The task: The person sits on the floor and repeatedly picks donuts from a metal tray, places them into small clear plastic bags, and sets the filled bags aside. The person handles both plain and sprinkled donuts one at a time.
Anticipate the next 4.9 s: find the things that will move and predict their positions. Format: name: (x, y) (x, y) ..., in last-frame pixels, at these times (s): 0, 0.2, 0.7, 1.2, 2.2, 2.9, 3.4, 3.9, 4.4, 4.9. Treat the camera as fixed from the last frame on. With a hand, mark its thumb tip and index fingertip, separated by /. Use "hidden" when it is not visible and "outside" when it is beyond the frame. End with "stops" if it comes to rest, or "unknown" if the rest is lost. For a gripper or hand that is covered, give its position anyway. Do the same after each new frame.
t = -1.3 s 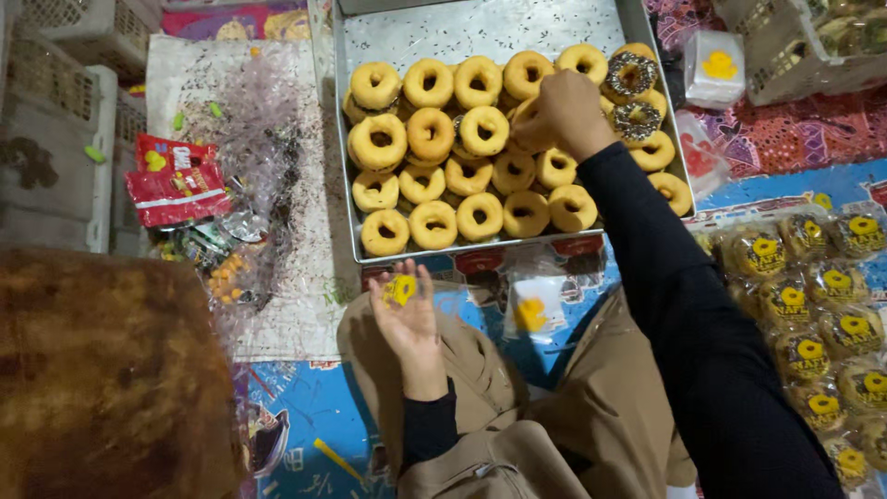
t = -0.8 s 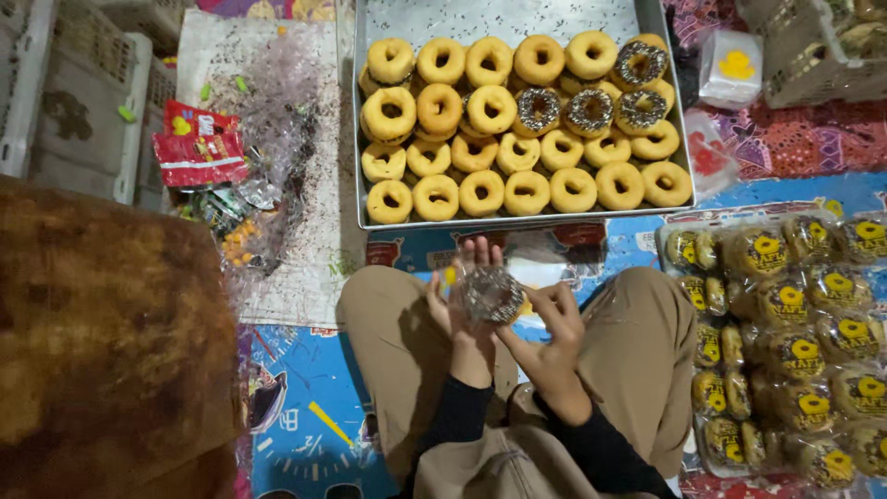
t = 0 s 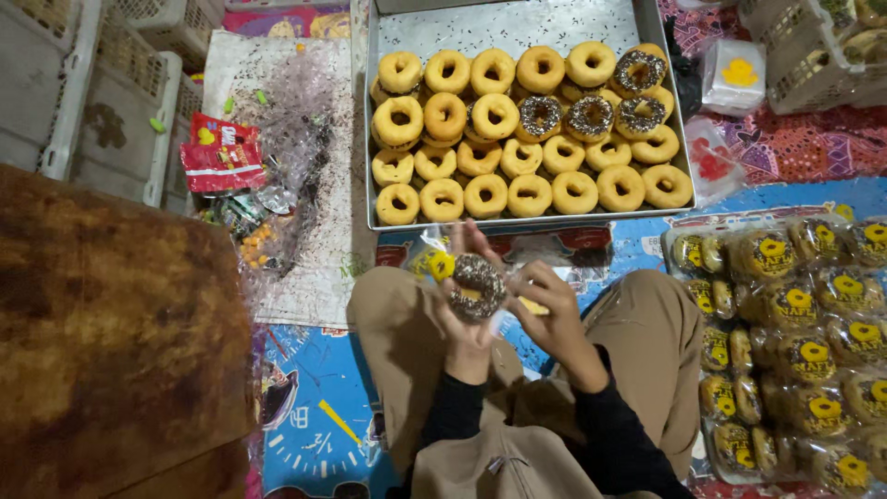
chocolate sprinkled donut: (474, 287) (436, 262) (516, 265) (545, 279) (451, 312) (426, 292) (482, 267) stops
chocolate sprinkled donut with pale base: (493, 116) (493, 116) (493, 116) (493, 116) (493, 116) (493, 116) (493, 116) (493, 116) (490, 264) (475, 250)
clear plastic bag with yellow logo: (438, 263) (426, 263) (513, 265) (549, 268) (451, 309) (427, 296) (482, 267) stops
clear plastic bag with yellow logo: hidden hidden hidden hidden hidden (535, 292) (533, 265) (396, 245) (423, 242) (464, 247)
left hand: (452, 281)/(458, 219) (466, 281)/(464, 225) (446, 272)/(439, 245) (563, 322)/(540, 294) (428, 262)/(432, 265) (409, 296)/(407, 305) (524, 269)/(519, 267) (377, 237)/(389, 227) (400, 242)/(417, 227) (441, 256)/(438, 233)
right hand: (496, 297)/(500, 276) (491, 290)/(493, 275) (530, 273)/(527, 251) (577, 296)/(569, 268) (465, 273)/(462, 269) (484, 293)/(482, 300) (539, 290)/(531, 281) (479, 189)/(486, 153) (486, 282)/(506, 238) (481, 277)/(480, 259)

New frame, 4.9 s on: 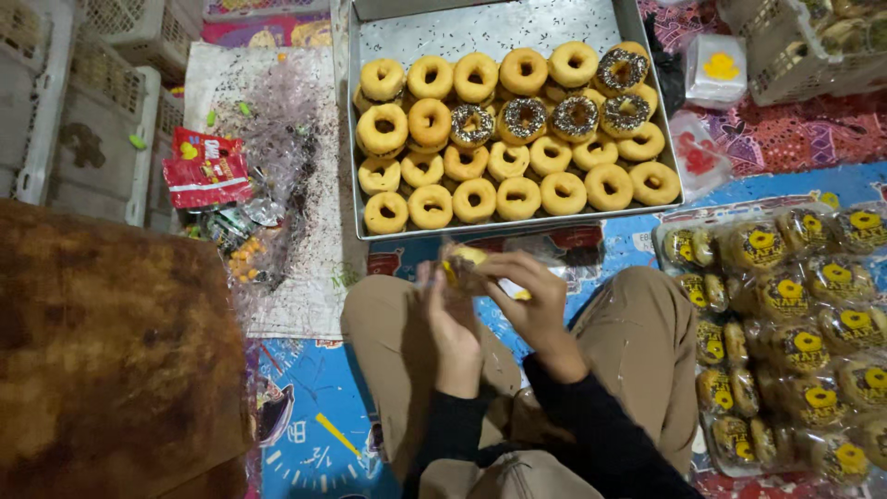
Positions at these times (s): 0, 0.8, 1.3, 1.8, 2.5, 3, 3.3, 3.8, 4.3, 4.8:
chocolate sprinkled donut with pale base: (467, 266) (488, 309) (423, 310) (469, 281) stops
chocolate sprinkled donut with orange-brown base: (428, 122) (428, 122) (428, 122) (428, 122) (428, 122) (430, 139) (460, 287) (421, 273) (547, 372) (529, 305)
clear plastic bag with yellow logo: (456, 263) (487, 312) (424, 313) (469, 281) stops
clear plastic bag with yellow logo: hidden hidden (525, 309) (514, 308) (464, 272) (358, 271) (425, 265) (412, 274) (544, 368) (525, 305)
left hand: (434, 273)/(429, 250) (476, 329)/(474, 314) (404, 319)/(399, 323) (464, 278)/(448, 279) (436, 267)/(439, 251) (332, 274)/(351, 263) (398, 268)/(417, 244) (425, 284)/(439, 237) (510, 311)/(509, 297) (512, 336)/(510, 326)
right hand: (474, 294)/(473, 276) (545, 295)/(548, 281) (448, 317)/(448, 316) (522, 295)/(528, 286) (484, 324)/(474, 280) (429, 169)/(428, 123) (471, 316)/(484, 270) (474, 307)/(471, 280) (540, 320)/(538, 298) (541, 337)/(546, 326)

